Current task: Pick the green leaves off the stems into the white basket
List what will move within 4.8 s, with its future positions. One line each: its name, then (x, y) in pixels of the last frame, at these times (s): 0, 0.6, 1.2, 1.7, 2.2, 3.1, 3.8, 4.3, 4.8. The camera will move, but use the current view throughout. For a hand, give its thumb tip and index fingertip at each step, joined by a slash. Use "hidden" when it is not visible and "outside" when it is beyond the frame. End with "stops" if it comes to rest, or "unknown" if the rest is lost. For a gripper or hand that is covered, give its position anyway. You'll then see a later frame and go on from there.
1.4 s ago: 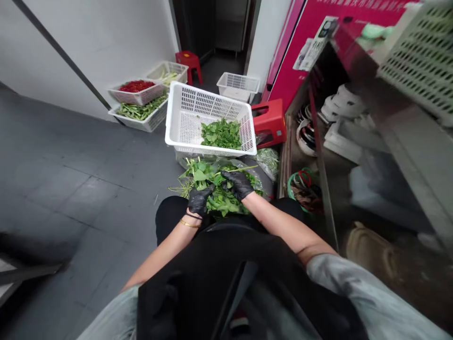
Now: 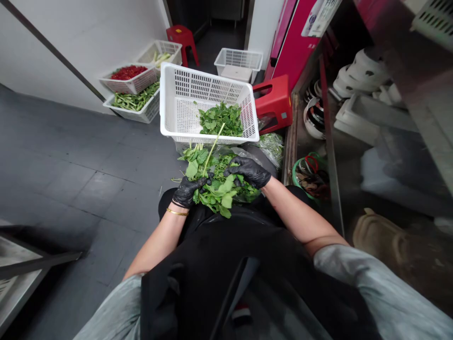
bunch of leafy green stems: (207, 181) (205, 180) (212, 191) (202, 182) (210, 180) (183, 171) (187, 169) (157, 160) (186, 164)
left hand: (208, 180)/(207, 171) (213, 177)/(210, 172) (215, 186)/(218, 183) (203, 181)/(200, 188) unknown
right hand: (228, 172)/(229, 170) (214, 185)/(214, 185) (219, 188)/(220, 184) (221, 181)/(224, 181) (225, 182)/(225, 186) (226, 184)/(229, 185) (215, 168)/(218, 171) unknown

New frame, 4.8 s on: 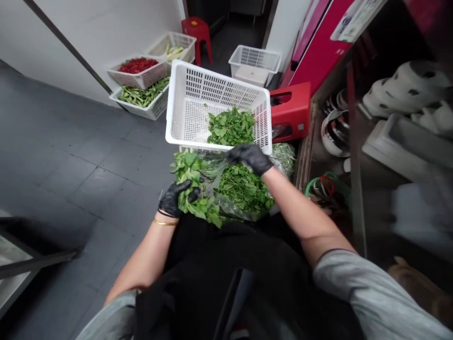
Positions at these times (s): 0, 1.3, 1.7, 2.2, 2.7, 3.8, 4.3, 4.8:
bunch of leafy green stems: (192, 185) (208, 217) (209, 214) (190, 212) (213, 222) (198, 208) (159, 178) (198, 200)
left hand: (190, 182)/(194, 180) (218, 221)/(218, 204) (215, 212)/(214, 202) (201, 210)/(199, 203) (225, 232)/(220, 219) (206, 213)/(205, 207) (166, 169)/(168, 169) (202, 199)/(203, 195)
right hand: (231, 151)/(230, 152) (227, 203)/(231, 197) (229, 197)/(232, 198) (239, 191)/(244, 195) (222, 207)/(225, 202) (218, 201)/(223, 201) (238, 126)/(244, 119) (204, 194)/(210, 193)

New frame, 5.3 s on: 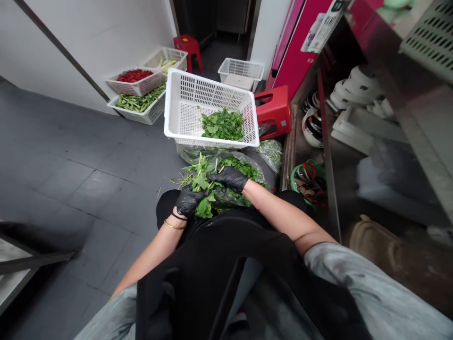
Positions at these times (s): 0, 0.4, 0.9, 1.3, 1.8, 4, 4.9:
bunch of leafy green stems: (202, 186) (203, 188) (200, 188) (207, 182) (199, 183) (183, 178) (201, 186)
left hand: (215, 195)/(209, 187) (210, 190)/(210, 179) (209, 190)/(209, 185) (218, 194)/(211, 190) (210, 189)/(207, 184) (185, 173)/(187, 173) (202, 189)/(202, 185)
right hand: (208, 178)/(208, 175) (214, 183)/(221, 182) (225, 170)/(228, 173) (210, 192)/(210, 185) (217, 163)/(222, 165) unknown

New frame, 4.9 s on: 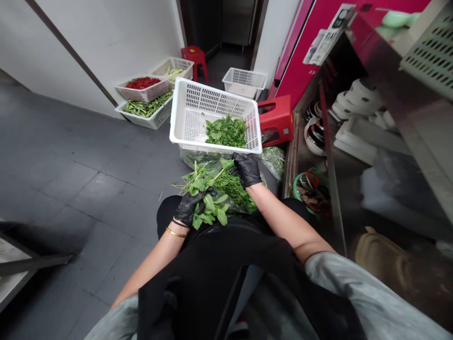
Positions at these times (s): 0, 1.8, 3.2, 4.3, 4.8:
bunch of leafy green stems: (205, 193) (206, 198) (203, 175) (205, 175) (175, 167)
left hand: (205, 196)/(206, 192) (211, 192)/(215, 189) (211, 174)/(210, 174) (210, 175)/(208, 176) (187, 167)/(186, 169)
right hand: (233, 153)/(231, 158) (229, 161)/(231, 166) (222, 163)/(228, 162) (210, 177)/(211, 177) (231, 129)/(231, 132)

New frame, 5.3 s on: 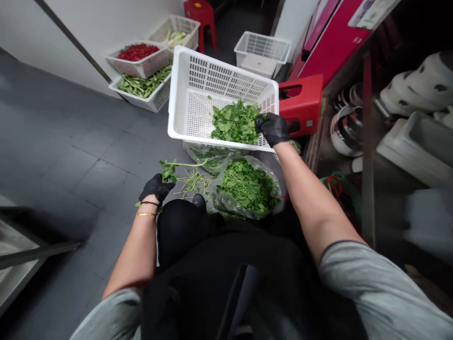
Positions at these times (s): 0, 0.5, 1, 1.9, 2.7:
bunch of leafy green stems: (163, 178) (174, 199) (204, 203) (207, 191) (196, 180)
left hand: (177, 185)/(169, 182) (184, 195)/(184, 193) (209, 211)/(206, 202) (207, 200)/(206, 193) (197, 177)/(198, 176)

